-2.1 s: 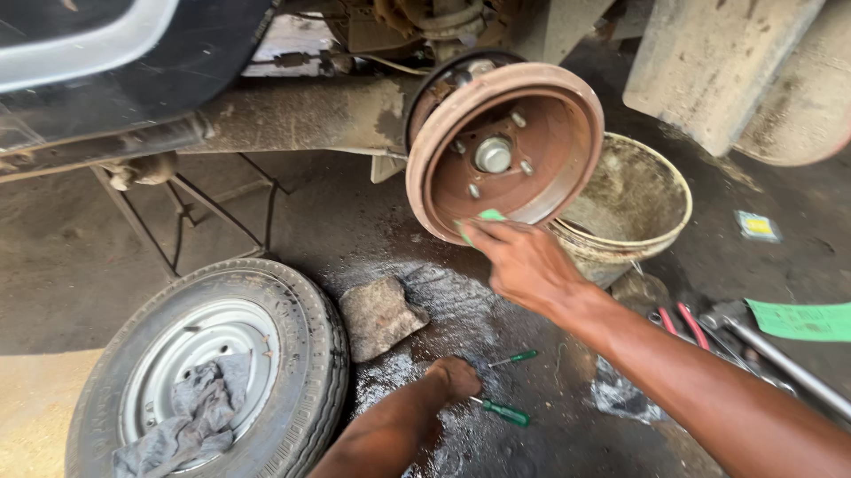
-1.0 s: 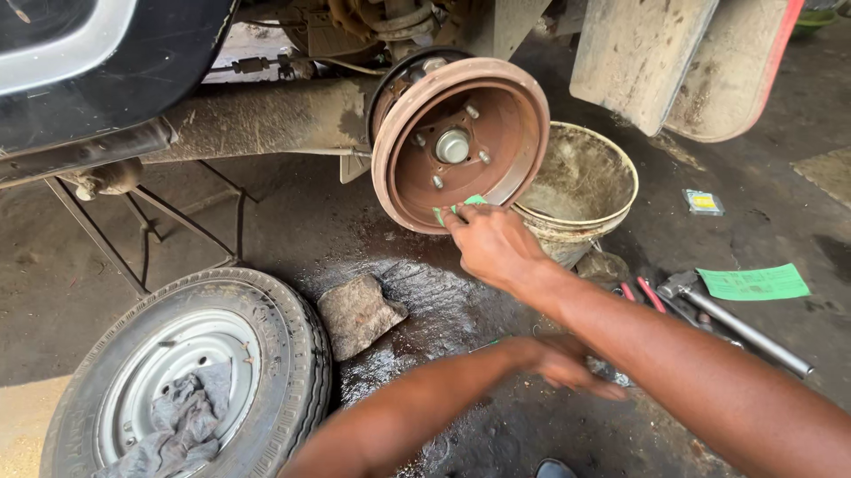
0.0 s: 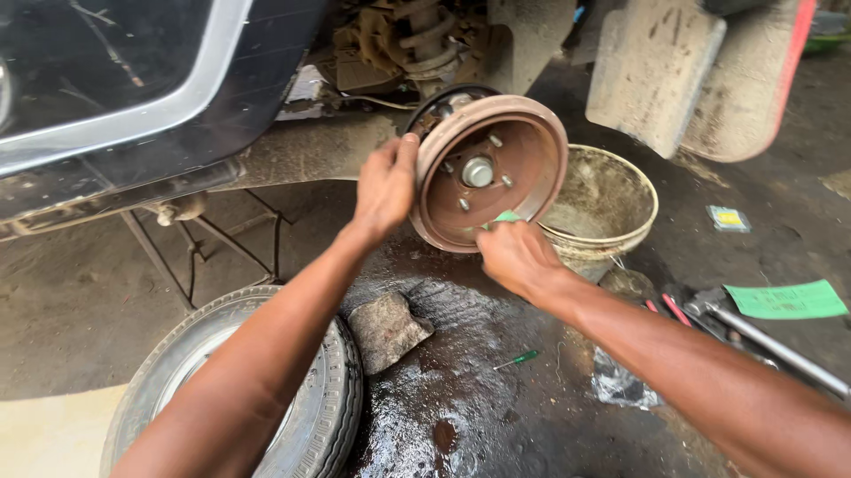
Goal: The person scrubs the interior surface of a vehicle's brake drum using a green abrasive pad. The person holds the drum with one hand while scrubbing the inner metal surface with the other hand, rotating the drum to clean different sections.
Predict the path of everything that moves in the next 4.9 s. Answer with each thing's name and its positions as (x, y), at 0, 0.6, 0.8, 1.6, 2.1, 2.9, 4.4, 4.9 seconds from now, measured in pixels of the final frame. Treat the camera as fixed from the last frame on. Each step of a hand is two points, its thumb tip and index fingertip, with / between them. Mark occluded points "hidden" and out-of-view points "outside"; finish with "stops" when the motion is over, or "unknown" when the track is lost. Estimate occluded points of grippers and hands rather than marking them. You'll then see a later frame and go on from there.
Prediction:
small green abrasive pad: (503, 219) (486, 225) (487, 225) (494, 226) (498, 226) (530, 209) (534, 198) (459, 230)
left hand: (408, 135)/(416, 152) (409, 120)/(411, 136) (420, 100)/(422, 118) (419, 115)/(425, 134) (411, 120)/(416, 142) (415, 119)/(424, 142) (455, 140)/(424, 136) (447, 137)/(425, 136)
right hand: (500, 251)/(488, 241) (505, 247)/(480, 231) (467, 247)/(449, 234) (446, 212)/(442, 220) (497, 276)/(461, 216) (510, 262)/(494, 212) (497, 288)/(500, 267) (460, 281)/(471, 260)

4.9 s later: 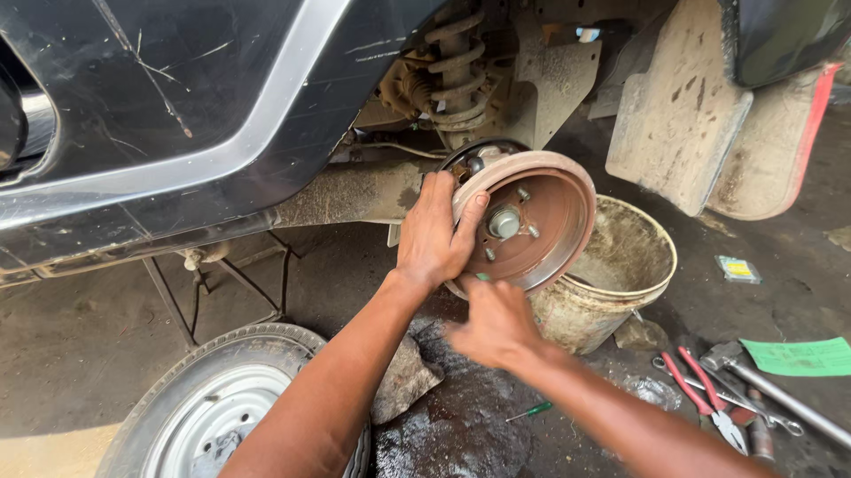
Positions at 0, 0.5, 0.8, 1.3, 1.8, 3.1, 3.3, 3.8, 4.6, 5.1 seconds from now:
small green abrasive pad: (481, 278) (499, 288) (478, 296) (509, 279) (474, 289) hidden hidden hidden hidden hidden
left hand: (484, 194)/(458, 189) (483, 195)/(459, 190) (486, 199)/(461, 188) (479, 201)/(451, 189) (483, 198)/(458, 187) (468, 218)/(466, 175) (464, 222)/(464, 175) stops
right hand: (482, 331)/(492, 308) (494, 338)/(507, 276) (441, 316)/(458, 265) (480, 339)/(469, 279) (450, 317)/(475, 293) (505, 300)/(484, 282) (510, 301)/(476, 278) (478, 279)/(469, 278) (472, 295)/(465, 294) (500, 342)/(485, 280)

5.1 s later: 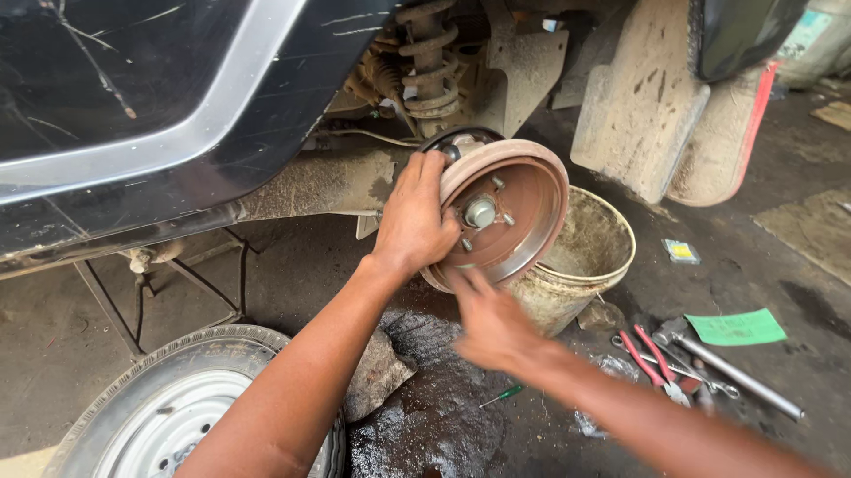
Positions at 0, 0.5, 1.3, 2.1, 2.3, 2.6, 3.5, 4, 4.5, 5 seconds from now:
rusty brake drum: (492, 215) (484, 213) (493, 213) (493, 214) (493, 213) (492, 215) (489, 217) (490, 220) (485, 220) (509, 208)
small green abrasive pad: hidden (497, 257) (478, 267) (498, 267) (446, 283) (460, 277) (504, 259) (477, 274) (473, 265) (470, 256)
left hand: (444, 212)/(443, 166) (437, 240)/(412, 212) (478, 171)/(436, 150) (477, 174)/(439, 154) (474, 173)/(438, 154) (475, 175)/(438, 157) (473, 176)/(439, 159) (471, 181)/(440, 164) (469, 184)/(439, 169) (460, 245)/(433, 231)
right hand: (480, 331)/(464, 270) (514, 323)/(483, 257) (498, 310)/(466, 253) (504, 300)/(476, 253) (476, 336)/(452, 271) (453, 315)/(452, 261) (492, 320)/(478, 272) (478, 342)/(455, 271) (454, 329)/(447, 266) (481, 326)/(467, 264)

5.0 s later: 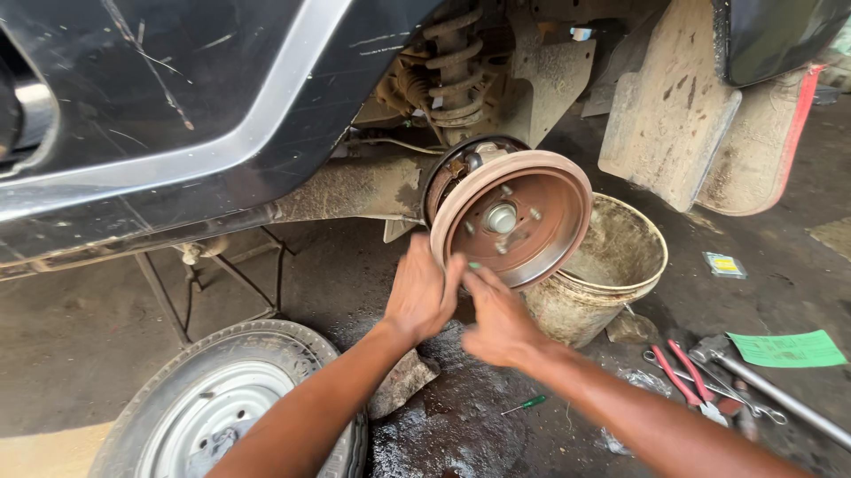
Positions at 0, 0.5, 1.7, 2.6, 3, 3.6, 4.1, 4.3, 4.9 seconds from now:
rusty brake drum: (511, 222) (483, 232) (496, 225) (498, 231) (495, 231) (496, 228) (501, 228) (492, 235) (495, 232)
small green abrasive pad: (473, 267) (513, 264) hidden hidden hidden hidden hidden (531, 259) (458, 294)
left hand: (462, 257)/(438, 243) (464, 195)/(421, 170) (468, 207)/(437, 182) (455, 225)/(438, 188) (454, 222)/(439, 189) (459, 216)/(438, 188) (457, 228)/(432, 217) (466, 291)/(432, 275) (476, 205)/(440, 164)
right hand: (483, 335)/(471, 275) (501, 304)/(479, 260) (465, 330)/(464, 288) (481, 282)/(458, 269) (463, 281)/(456, 277) (476, 331)/(476, 295) (481, 335)/(466, 287) (523, 317)/(506, 275) (468, 325)/(449, 280)

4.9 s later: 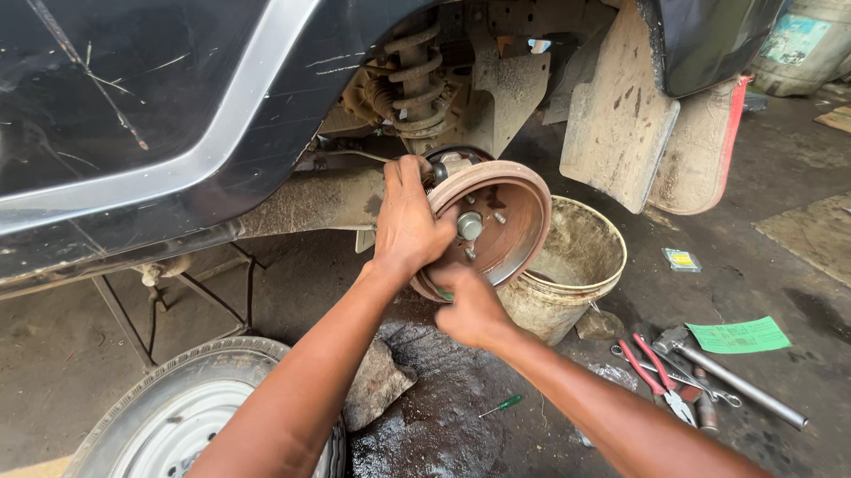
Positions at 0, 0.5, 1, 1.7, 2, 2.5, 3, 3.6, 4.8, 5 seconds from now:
small green abrasive pad: (445, 293) (456, 291) (467, 288) (466, 287) (494, 265) hidden hidden hidden hidden hidden
left hand: (460, 205)/(423, 165) (441, 213)/(435, 172) (437, 215)/(435, 175) stops
right hand: (456, 323)/(436, 280) (458, 338)/(443, 281) (477, 336)/(455, 280) (467, 337)/(465, 301) (513, 314)/(479, 263) (464, 282)/(454, 272) (482, 289)/(456, 277) (495, 280)/(460, 267) (464, 268)/(447, 260) (478, 279)/(443, 265)

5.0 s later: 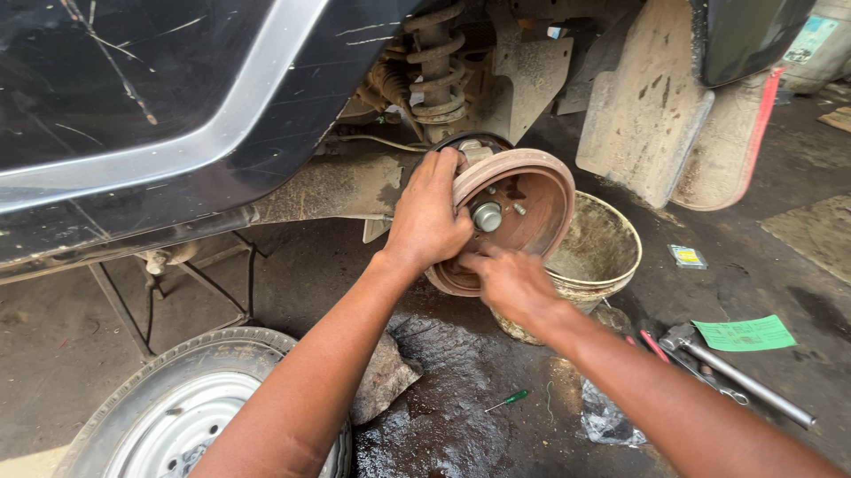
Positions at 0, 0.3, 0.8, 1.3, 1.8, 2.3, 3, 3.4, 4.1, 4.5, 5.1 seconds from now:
small green abrasive pad: hidden hidden (480, 269) (525, 250) (495, 275) (485, 275) (512, 259) hidden hidden hidden hidden
right hand: (496, 273)/(459, 258) (481, 273)/(455, 260) (522, 288)/(470, 259) (543, 302)/(496, 246) (493, 332)/(485, 302) (497, 334)/(473, 269) (518, 296)/(491, 264) (477, 273)/(469, 265) (466, 268)/(463, 269) (474, 265)/(473, 256) (478, 269)/(471, 270)

